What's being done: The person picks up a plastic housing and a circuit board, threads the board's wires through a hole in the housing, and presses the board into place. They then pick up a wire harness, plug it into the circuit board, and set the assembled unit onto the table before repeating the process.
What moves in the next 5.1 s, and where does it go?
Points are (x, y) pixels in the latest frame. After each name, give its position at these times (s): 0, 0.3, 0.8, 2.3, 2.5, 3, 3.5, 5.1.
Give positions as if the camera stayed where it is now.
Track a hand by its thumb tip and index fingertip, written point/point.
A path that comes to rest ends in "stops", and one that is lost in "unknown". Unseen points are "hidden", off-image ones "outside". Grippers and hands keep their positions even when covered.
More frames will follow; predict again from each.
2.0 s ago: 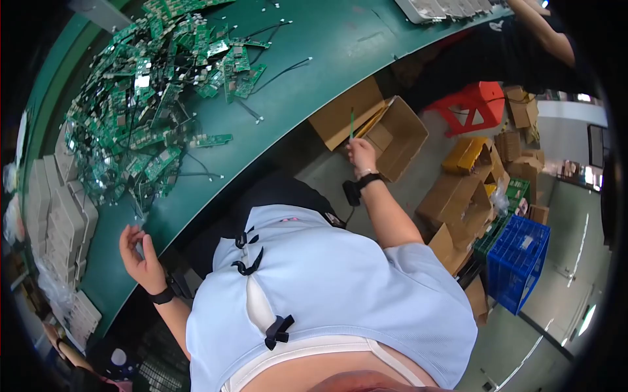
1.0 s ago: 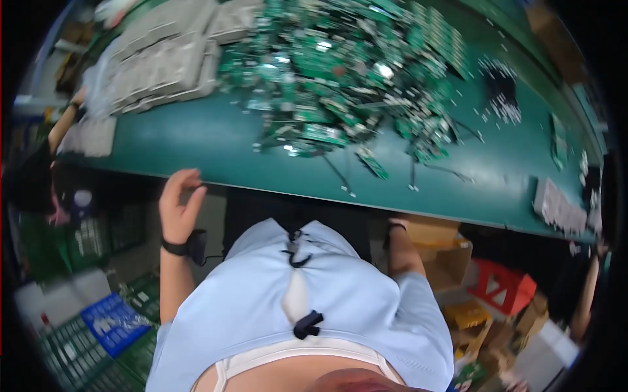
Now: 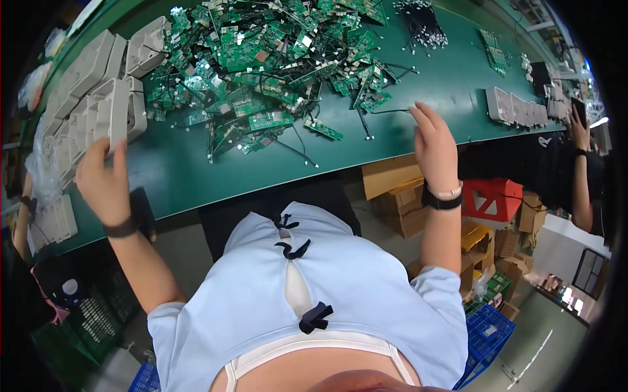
white square plastic housing: (107, 116) (148, 181) (166, 179) (167, 178) (164, 179) (163, 176) (158, 172) (168, 180)
green circuit board with black wire: (375, 102) (379, 102) (394, 106) (207, 157) (179, 171) (162, 156) (157, 156) (205, 200)
left hand: (120, 143)/(109, 143) (160, 218)/(150, 212) (180, 216)/(173, 210) (185, 218)/(137, 180) (180, 220)/(130, 181) (173, 217)/(127, 176) (161, 206)/(124, 165) (181, 218)/(138, 175)
right hand: (425, 124)/(420, 109) (416, 120)/(406, 105) (408, 127)/(406, 121) (181, 195)/(177, 190) (173, 204)/(173, 198) (174, 189)/(172, 177) (167, 167)/(158, 154) (198, 218)/(191, 202)

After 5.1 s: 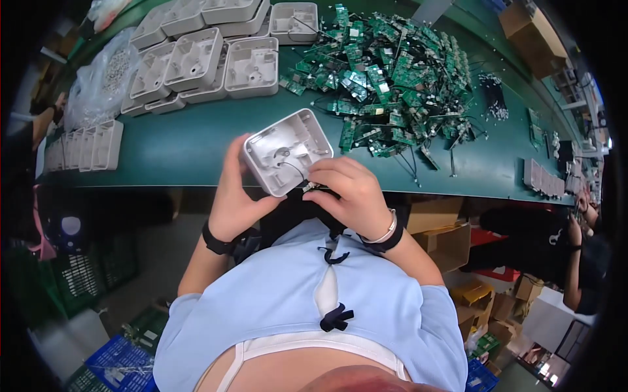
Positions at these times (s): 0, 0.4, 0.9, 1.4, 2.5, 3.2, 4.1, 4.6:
white square plastic housing: (289, 152) (287, 158) (287, 158) (288, 156) (447, 174) (512, 164) (518, 165) (518, 165)
white square plastic housing: (251, 67) (251, 67) (251, 67) (251, 67) (251, 67) (251, 67) (245, 68) (254, 143)
green circuit board with black wire: (314, 186) (296, 183) (302, 197) (297, 195) (430, 220) (507, 185) hidden hidden
left hand: (280, 196)/(249, 135) (279, 202)/(253, 139) (280, 200)/(255, 135) (277, 198)/(250, 129) (346, 208)/(348, 117) (227, 159)/(219, 121) (239, 97)/(240, 93) (229, 180)/(235, 173)
right hand: (309, 200)/(314, 181) (291, 201)/(295, 180) (301, 204)/(300, 192) (303, 207)/(303, 197) (442, 218)/(437, 208) (512, 187)/(510, 178) (481, 193)/(481, 187) (403, 173)/(406, 168)

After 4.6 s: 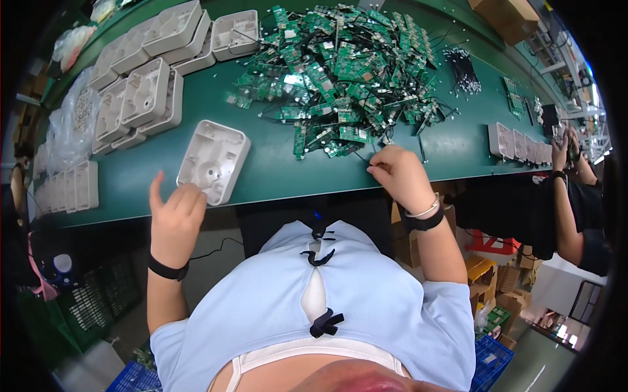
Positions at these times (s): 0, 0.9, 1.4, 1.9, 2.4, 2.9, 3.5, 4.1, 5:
white square plastic housing: (213, 162) (220, 166) (225, 164) (222, 166) (222, 164) (222, 164) (220, 165) (218, 172) (428, 150)
green circuit board with black wire: (342, 148) (281, 120) (280, 147) (260, 177) (260, 157) (242, 173) (240, 200) (238, 209) (423, 194)
left hand: (195, 201)/(199, 194) (233, 208)/(183, 164) (240, 207)/(194, 160) (235, 210)/(190, 164) (235, 209)/(194, 156) (230, 207)/(191, 154) (231, 213)/(191, 151) (230, 220)/(191, 160) (120, 112)/(114, 102)
right hand: (372, 167)/(374, 161) (244, 166)/(241, 160) (244, 174)/(242, 170) (231, 191)/(228, 186) (242, 184)/(236, 168) (259, 177)/(246, 155) (260, 205)/(249, 198) (241, 208)/(233, 191) (421, 192)/(426, 186)

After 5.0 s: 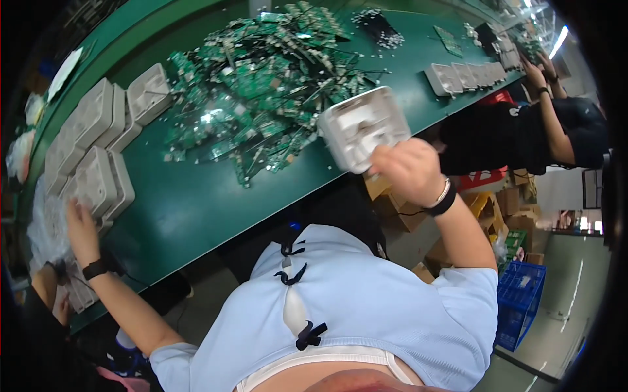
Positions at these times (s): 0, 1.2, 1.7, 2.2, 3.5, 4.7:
white square plastic housing: (364, 128) (422, 80) stops
white square plastic housing: (95, 181) (199, 234) (198, 224) (196, 221) (219, 215) (219, 218)
white square plastic housing: (72, 202) (155, 226) (151, 217) stops
green circuit board with black wire: (376, 173) (437, 100) stops
green circuit board with black wire: hidden (359, 85) (360, 81) (359, 19) (291, 112) (212, 194)
left hand: (84, 205)/(76, 198) (170, 239)/(163, 239) (173, 232)/(162, 227) (219, 245)/(209, 240) (240, 242)/(178, 219) (231, 243)/(175, 214)
right hand: (375, 170)/(377, 164) (393, 95)/(383, 82) (381, 71)/(378, 69) (381, 10)/(386, 11) (266, 135)/(260, 130) (239, 211)/(230, 203)

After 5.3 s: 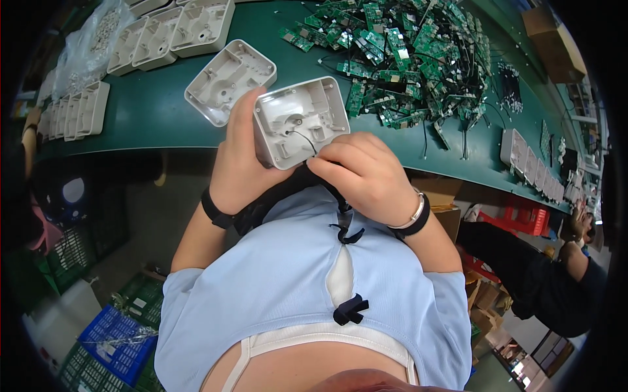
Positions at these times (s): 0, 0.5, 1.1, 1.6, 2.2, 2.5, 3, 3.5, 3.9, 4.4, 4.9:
white square plastic housing: (302, 122) (295, 121) (375, 153) (494, 159) (495, 141) stops
white square plastic housing: (231, 82) (231, 82) (231, 82) (231, 82) (220, 86) (223, 88) (231, 91) (267, 113) (271, 109) stops
green circuit board with black wire: (322, 160) (308, 169) (367, 206) (492, 185) (496, 166) stops
green circuit board with black wire: hidden hidden hidden hidden (480, 113) (474, 112) (469, 121) (472, 115) (318, 86) (296, 90) (285, 96)
left hand: (296, 159)/(263, 89) (290, 162)/(254, 95) (331, 186)/(318, 106) (230, 110)/(201, 68) (220, 117)/(179, 71) (223, 123)/(184, 76) (231, 127)/(191, 76) (262, 155)/(217, 90) (272, 148)/(225, 90) (281, 145)/(231, 86) (278, 150)/(230, 88)
right hand: (331, 173)/(319, 164) (313, 169)/(311, 154) (379, 206)/(376, 195) (495, 185)/(494, 179) (473, 154)/(477, 142) (461, 147)/(464, 138) (458, 139)/(454, 140) (471, 135)/(471, 131) (307, 121)/(306, 117) (281, 126)/(282, 120) (296, 118)/(294, 109)

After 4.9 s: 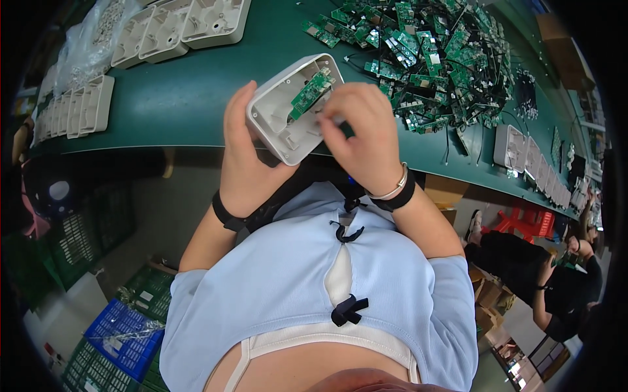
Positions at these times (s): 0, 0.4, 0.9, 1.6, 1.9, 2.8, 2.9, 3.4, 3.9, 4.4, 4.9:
white square plastic housing: (296, 108) (295, 109) (297, 105) (299, 108) (292, 108) (458, 180) (486, 195) (481, 177) (491, 188) (473, 160) (489, 154)
green circuit board with black wire: (310, 95) (303, 101) (329, 99) (317, 154) (312, 158) (450, 227) (474, 234) (475, 209) (484, 222) (472, 193) (489, 185)
pile of green wired circuit boards: (427, 59) (427, 59) (427, 59) (427, 59) (427, 59) (427, 59) (427, 59) (442, 50) (451, 53) (464, 58) (471, 59)
left hand: (300, 151)/(251, 85) (294, 150)/(253, 84) (298, 150)/(254, 80) (300, 155)/(257, 89) (296, 156)/(255, 92) (405, 176)/(430, 116) (432, 153)/(459, 121) (441, 125)/(451, 115) (452, 132)/(457, 129) (450, 112)/(456, 111) (445, 134)/(471, 128)
right hand: (322, 120)/(321, 110) (337, 98)/(332, 78) (333, 135)/(329, 118) (314, 169)/(322, 153) (311, 159)/(317, 143) (448, 221)/(453, 217) (472, 227)/(477, 225) (476, 208)/(476, 205) (485, 220)/(486, 216) (473, 195)/(472, 186) (497, 177)/(501, 167)

